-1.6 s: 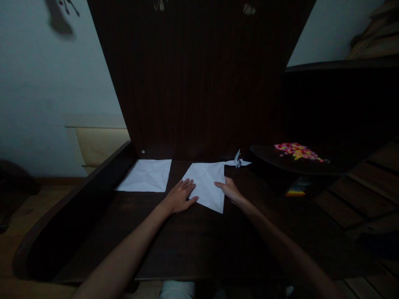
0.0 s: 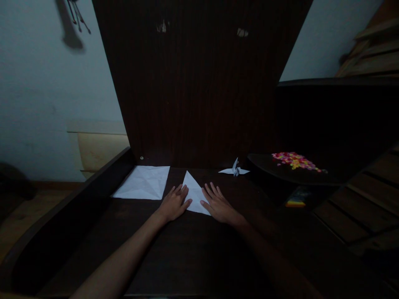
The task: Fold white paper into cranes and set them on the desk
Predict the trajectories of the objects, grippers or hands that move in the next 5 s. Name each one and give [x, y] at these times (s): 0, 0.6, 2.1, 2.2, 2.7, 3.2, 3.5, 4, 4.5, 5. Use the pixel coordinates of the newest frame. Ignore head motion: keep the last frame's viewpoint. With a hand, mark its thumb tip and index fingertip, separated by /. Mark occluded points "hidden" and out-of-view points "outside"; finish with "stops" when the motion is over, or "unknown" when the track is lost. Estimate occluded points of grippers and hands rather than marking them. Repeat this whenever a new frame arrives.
white origami paper sheet: [195, 196] [194, 193] [200, 200] [200, 200] [197, 197] [197, 197] [198, 197] [201, 198] [202, 205] [199, 205]
left hand: [192, 201]/[189, 189] [189, 199]/[183, 182] [193, 206]/[199, 201] [193, 206]/[199, 202] [191, 203]/[174, 173] [188, 202]/[180, 175] [189, 202]/[188, 183] [188, 200]/[192, 190] [180, 199]/[194, 195] [192, 205]/[195, 195]
right hand: [201, 203]/[201, 190] [201, 200]/[201, 191] [205, 194]/[207, 183] [205, 194]/[207, 183] [203, 194]/[203, 192] [204, 193]/[206, 192] [205, 193]/[207, 193] [206, 194]/[208, 192] [208, 192]/[205, 193] [201, 204]/[197, 194]

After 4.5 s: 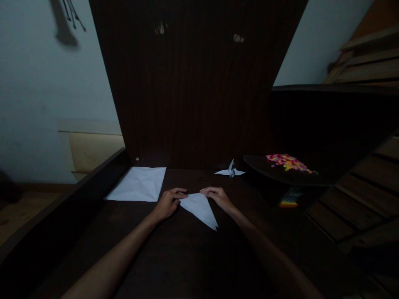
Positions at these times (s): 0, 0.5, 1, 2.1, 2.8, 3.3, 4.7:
white origami paper sheet: [199, 207] [196, 207] [195, 207] [196, 204] [194, 200] [187, 196] [198, 201]
left hand: [177, 201]/[190, 196] [189, 207]/[191, 197] [191, 209]/[194, 195] [184, 204]/[186, 185] [189, 206]/[187, 189] [175, 185]/[174, 178] [194, 210]/[200, 200]
right hand: [205, 193]/[202, 195] [197, 205]/[193, 196] [198, 205]/[193, 192] [207, 197]/[198, 189] [202, 209]/[198, 197] [199, 209]/[191, 196] [202, 203]/[194, 192]

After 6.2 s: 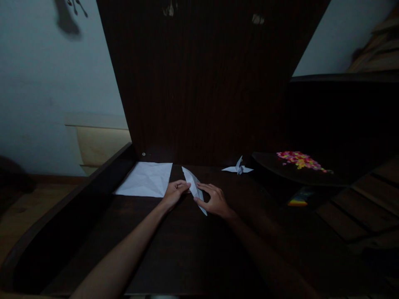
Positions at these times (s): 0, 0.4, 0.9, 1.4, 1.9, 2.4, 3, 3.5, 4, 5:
white origami paper sheet: [195, 189] [195, 186] [195, 188] [201, 205] [197, 188] [198, 183] [200, 191] [201, 193] [201, 193] [204, 192]
left hand: [192, 184]/[189, 187] [193, 186]/[190, 188] [190, 188]/[187, 192] [196, 196]/[196, 197] [190, 187]/[187, 190] [182, 183]/[177, 187] [192, 196]/[192, 179] [198, 206]/[197, 190] [197, 203]/[196, 191] [196, 204]/[196, 195]
right hand: [197, 199]/[195, 186] [203, 194]/[199, 191] [215, 180]/[215, 174] [201, 192]/[194, 188] [206, 190]/[208, 175] [211, 187]/[211, 182] [216, 192]/[216, 188] [216, 193]/[214, 189] [217, 196]/[215, 190] [219, 192]/[216, 181]

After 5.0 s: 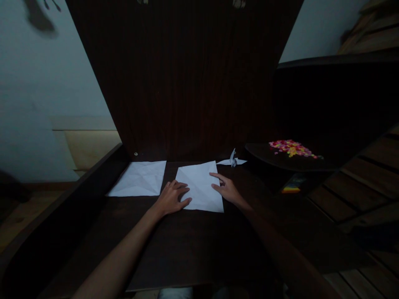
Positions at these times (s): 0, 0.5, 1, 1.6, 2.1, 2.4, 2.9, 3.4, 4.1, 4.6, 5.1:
left hand: [191, 199]/[190, 191] [192, 199]/[193, 190] [194, 200]/[196, 191] [192, 200]/[194, 193] [194, 198]/[196, 191] [197, 204]/[202, 193] [198, 206]/[200, 197] [196, 202]/[201, 198] [191, 196]/[191, 182] [185, 193]/[187, 189] [190, 192]/[191, 194]

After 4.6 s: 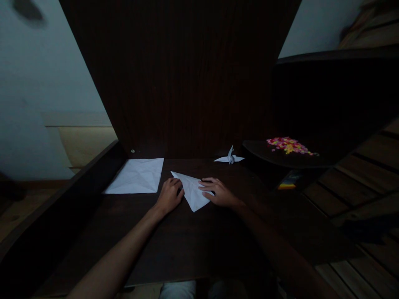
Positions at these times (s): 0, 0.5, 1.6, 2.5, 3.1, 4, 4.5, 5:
white origami paper sheet: [193, 191] [191, 190] [194, 190] [193, 192] [195, 191] [195, 189] [195, 191] [193, 202]
left hand: [183, 190]/[185, 186] [187, 189]/[189, 191] [197, 207]/[202, 193] [185, 189]/[189, 183] [198, 207]/[192, 181] [193, 193]/[189, 179] [193, 194]/[190, 186] [193, 188]/[193, 193]
right hand: [203, 195]/[197, 188] [200, 198]/[195, 186] [202, 198]/[200, 175] [202, 195]/[195, 185] [199, 194]/[198, 178] [202, 189]/[202, 175] [202, 188]/[202, 179] [199, 195]/[198, 189]

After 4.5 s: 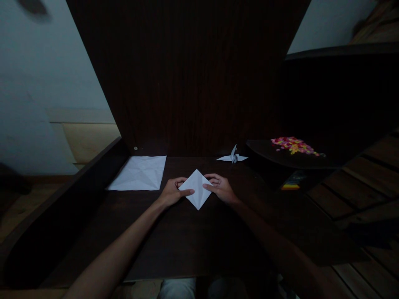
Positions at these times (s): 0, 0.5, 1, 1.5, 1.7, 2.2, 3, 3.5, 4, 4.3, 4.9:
white origami paper sheet: [197, 189] [195, 200] [200, 197] [197, 184] [196, 186] [196, 189] [196, 189] [197, 187] [199, 182] stops
left hand: [194, 192]/[192, 184] [195, 187]/[195, 191] [196, 190]/[193, 192] [191, 184]/[189, 186] [190, 183]/[188, 181] [190, 184]/[188, 172] [191, 184]/[191, 180] [191, 184]/[190, 176] [197, 204]/[198, 180] [196, 199]/[197, 180] [198, 200]/[199, 188]
right hand: [203, 186]/[204, 178] [201, 193]/[200, 187] [202, 189]/[201, 179] [205, 184]/[205, 184] [205, 184]/[204, 185] [204, 185]/[200, 175] [205, 184]/[201, 182] [206, 183]/[204, 181] [208, 179]/[205, 177] stops

